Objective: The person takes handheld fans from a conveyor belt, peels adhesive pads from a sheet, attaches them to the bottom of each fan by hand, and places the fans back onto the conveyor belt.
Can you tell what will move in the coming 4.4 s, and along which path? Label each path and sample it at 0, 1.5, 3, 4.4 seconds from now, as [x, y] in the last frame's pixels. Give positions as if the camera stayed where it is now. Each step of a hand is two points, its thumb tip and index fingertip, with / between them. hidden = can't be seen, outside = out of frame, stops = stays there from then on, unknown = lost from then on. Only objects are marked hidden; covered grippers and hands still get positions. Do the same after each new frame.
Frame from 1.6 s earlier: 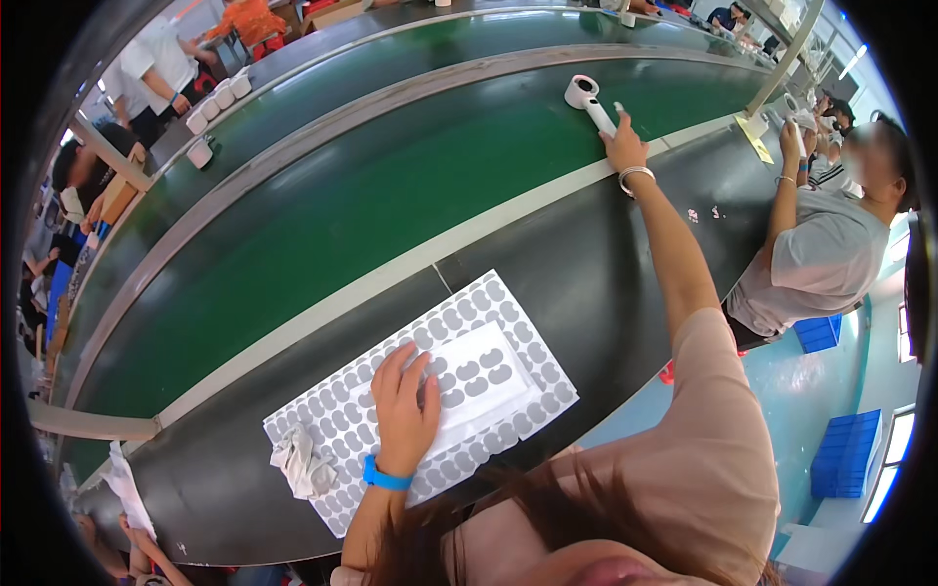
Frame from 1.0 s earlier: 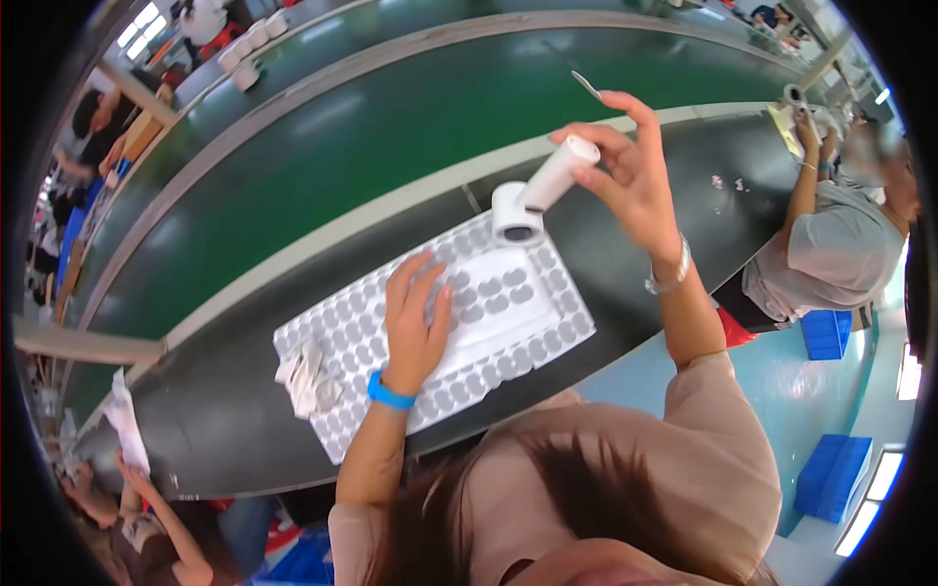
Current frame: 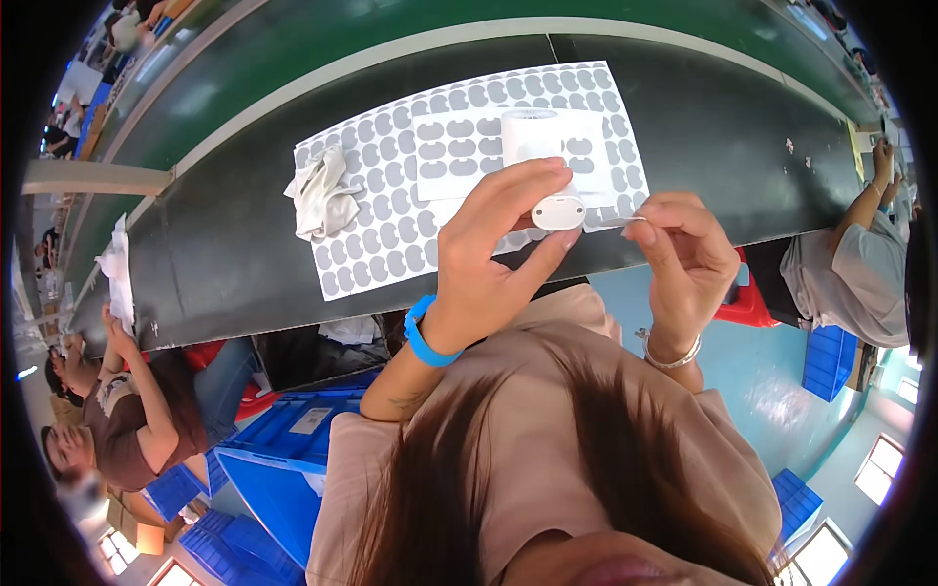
white handheld fan: [542, 168] [546, 185] [552, 186] [554, 188]
gray oval adhesive pad: [619, 220] [612, 239] [588, 243] [584, 245]
left hand: [560, 232]/[564, 175] [541, 243]/[571, 186] [565, 258]/[587, 199] [557, 258]/[582, 201]
right hand: [631, 227]/[645, 210] [626, 247]/[651, 220] [609, 252]/[649, 205] [604, 253]/[647, 203]

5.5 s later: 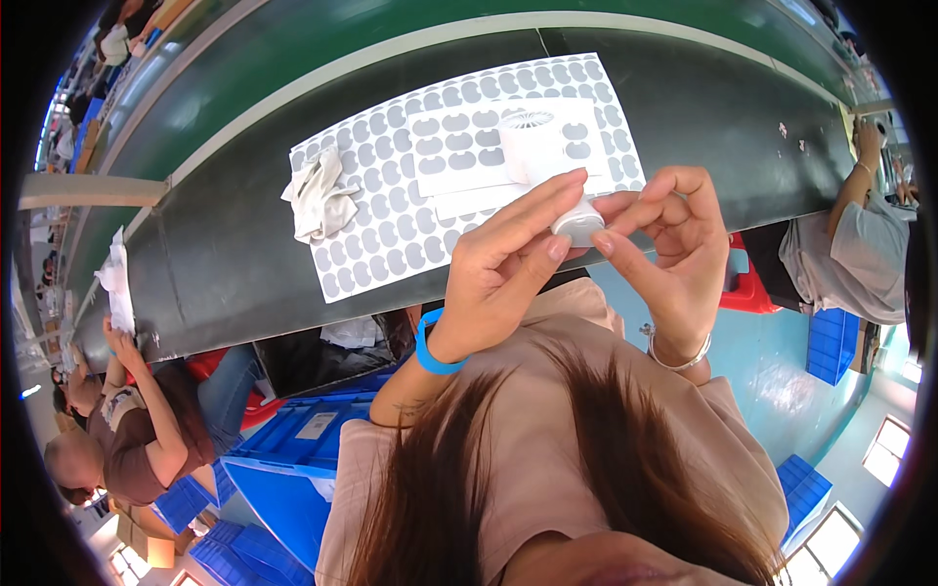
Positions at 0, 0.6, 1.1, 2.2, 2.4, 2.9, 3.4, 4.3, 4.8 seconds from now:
white handheld fan: [550, 176] [554, 177] [515, 171] [465, 159] [476, 158] [480, 187] [469, 193] [411, 206] [392, 206]
gray oval adhesive pad: [580, 231] [584, 234] [531, 211] [527, 192] [535, 190] [522, 211] [507, 216] [467, 219] [453, 235]
left hand: [559, 239]/[581, 189] [561, 239]/[587, 191] [505, 207]/[541, 174] [478, 164]/[527, 157] [504, 188]/[528, 156] [549, 238]/[511, 170] [546, 242]/[487, 176] [464, 223]/[454, 197] [457, 231]/[446, 206]
right hand: [602, 238]/[644, 192] [604, 238]/[652, 191] [589, 191]/[586, 138] [537, 189]/[522, 152] [544, 190]/[525, 151] [502, 223]/[493, 169] [499, 223]/[486, 179] [446, 223]/[408, 189] [433, 207]/[405, 214]

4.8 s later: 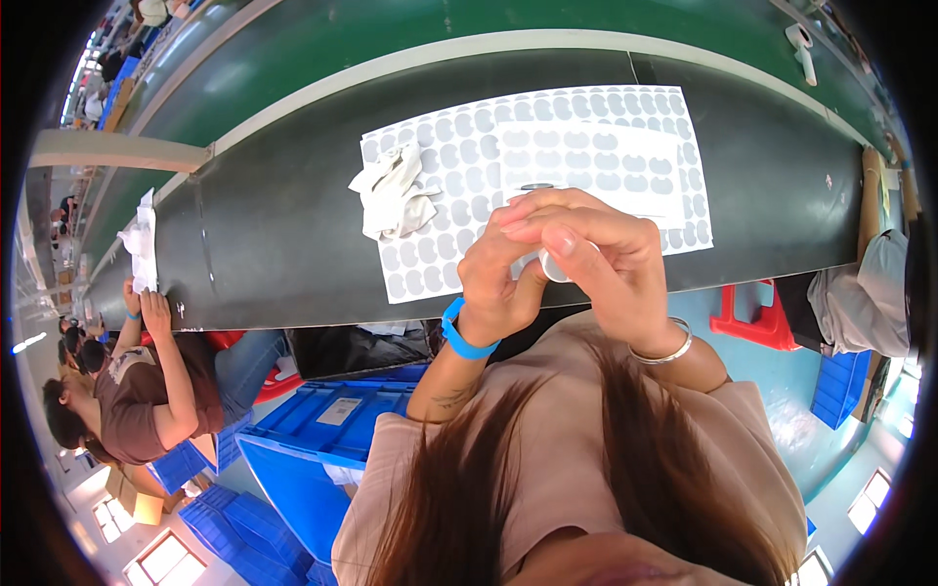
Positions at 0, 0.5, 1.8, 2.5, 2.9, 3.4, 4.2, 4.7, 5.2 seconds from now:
white handheld fan: [548, 249] [565, 243] [406, 31] outside [266, 49] stops
white handheld fan: [803, 51] [803, 51] [803, 51] [803, 51] [803, 51] [803, 51] [803, 51] outside [661, 89]
gray oval adhesive pad: [555, 264] [576, 244] hidden hidden hidden hidden hidden hidden hidden
gray oval adhesive pad: hidden hidden hidden [652, 166] [652, 166] [649, 164] [724, 80] [716, 88] [705, 96]
left hand: [547, 253]/[548, 231] [563, 245]/[556, 214] [401, 12]/outside [434, 17]/[417, 3] [633, 203]/[636, 157] [634, 202]/[637, 154] [634, 203]/[637, 155] [636, 206]/[636, 158] [622, 189]/[650, 171]
right hand: [553, 239]/[518, 239] [630, 180]/[526, 203] [692, 132]/[648, 126] [668, 165]/[670, 149] [660, 171]/[664, 158] [661, 166]/[665, 161] [732, 86]/[745, 76] [724, 18]/[755, 12] [725, 135]/[748, 100]

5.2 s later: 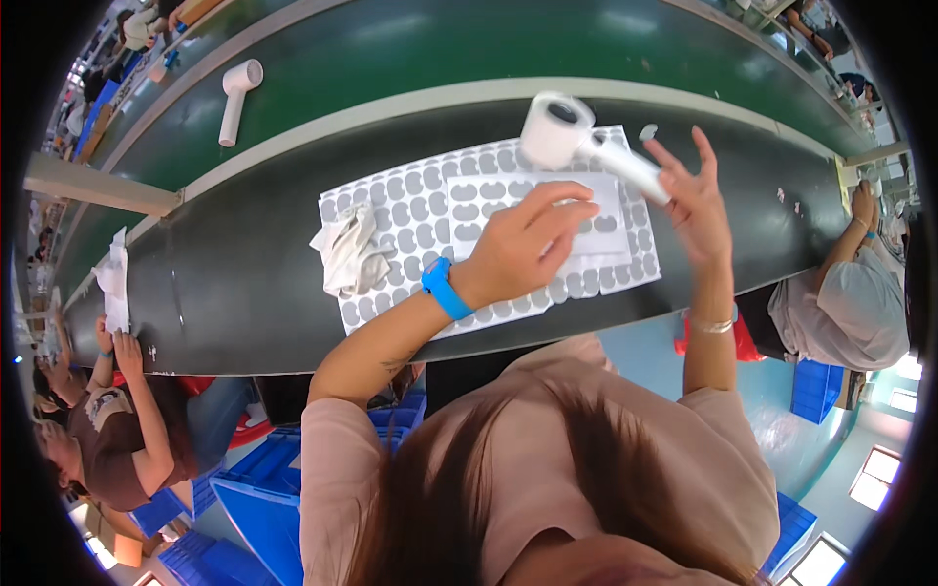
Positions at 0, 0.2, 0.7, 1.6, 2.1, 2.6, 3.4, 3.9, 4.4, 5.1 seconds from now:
white handheld fan: [589, 144] [570, 257] [534, 355] [451, 317] [466, 379] [463, 387] [475, 366] [478, 352] [482, 340] [484, 343]
gray oval adhesive pad: [648, 133] [638, 174] [589, 320] [594, 305] [553, 344] [530, 339] stops
left hand: [564, 234]/[590, 215] [565, 300]/[592, 259] [528, 301]/[546, 273] [475, 303]/[441, 277] [518, 335]/[513, 298] [521, 356]/[515, 298] [520, 345]/[521, 295] [520, 346]/[522, 296] [518, 342]/[519, 297] [515, 337]/[517, 306]
right hand: [667, 170]/[692, 131] [601, 282]/[663, 216] [609, 322]/[611, 319] [612, 309]/[617, 307] [577, 340]/[600, 294] [555, 336]/[582, 297] [555, 328]/[588, 297] [556, 328]/[593, 298] [554, 329]/[588, 298] [549, 332]/[584, 296]

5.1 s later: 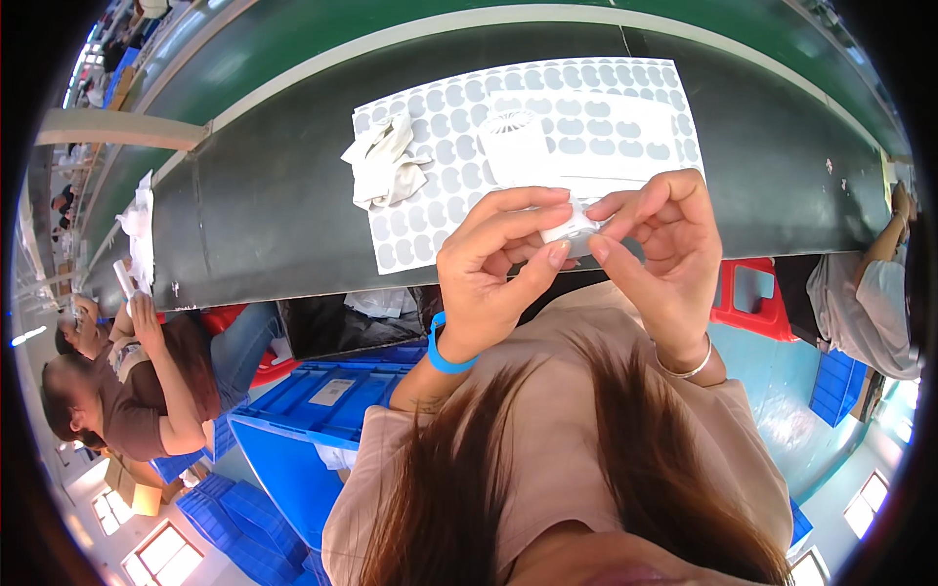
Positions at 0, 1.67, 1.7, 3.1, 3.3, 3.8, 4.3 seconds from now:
white handheld fan: [536, 179] [514, 195] [515, 195] [510, 183] [508, 175] [472, 170] [563, 103]
gray oval adhesive pad: [576, 242] [544, 220] [545, 220] [543, 200] [540, 195] [489, 179] [591, 116]
left hand: [559, 247]/[564, 211] [523, 214]/[535, 186] [523, 214]/[535, 184] [501, 181]/[533, 175] [504, 181]/[532, 166] [462, 162]/[476, 148] [515, 303]/[501, 259]
right hand: [598, 243]/[639, 204] [569, 201]/[521, 168] [568, 200]/[521, 168] [579, 200]/[520, 166] [576, 198]/[523, 162] [511, 185]/[495, 154] [585, 144]/[558, 104]

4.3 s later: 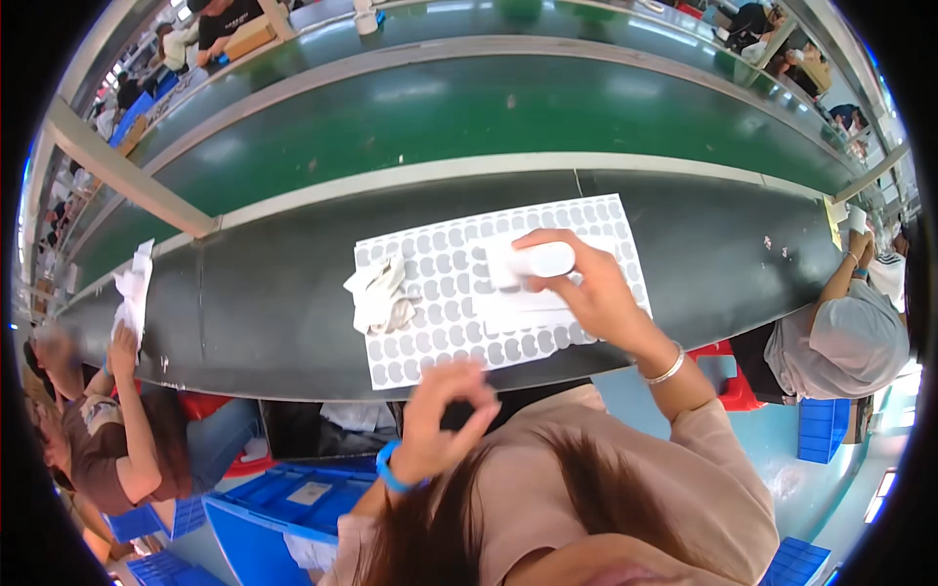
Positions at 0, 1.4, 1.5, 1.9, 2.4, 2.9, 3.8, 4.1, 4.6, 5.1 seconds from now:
white handheld fan: [528, 261] [438, 105] stops
gray oval adhesive pad: hidden [556, 246] [556, 246] [556, 246] [553, 246] [553, 246] [552, 247] [561, 221] [597, 211] [593, 219]
left hand: [491, 409]/[480, 375] [438, 473]/[454, 457] [441, 481]/[457, 466] [444, 438]/[457, 427] [559, 333]/[562, 300] unknown
right hand: [545, 282]/[525, 252] [600, 196]/[589, 177] [605, 222]/[595, 205] [575, 258]/[573, 250] [565, 256]/[564, 249] [573, 261]/[562, 251] [569, 259]/[561, 250] [575, 223]/[573, 225] [598, 207]/[599, 198] [602, 210]/[599, 205]

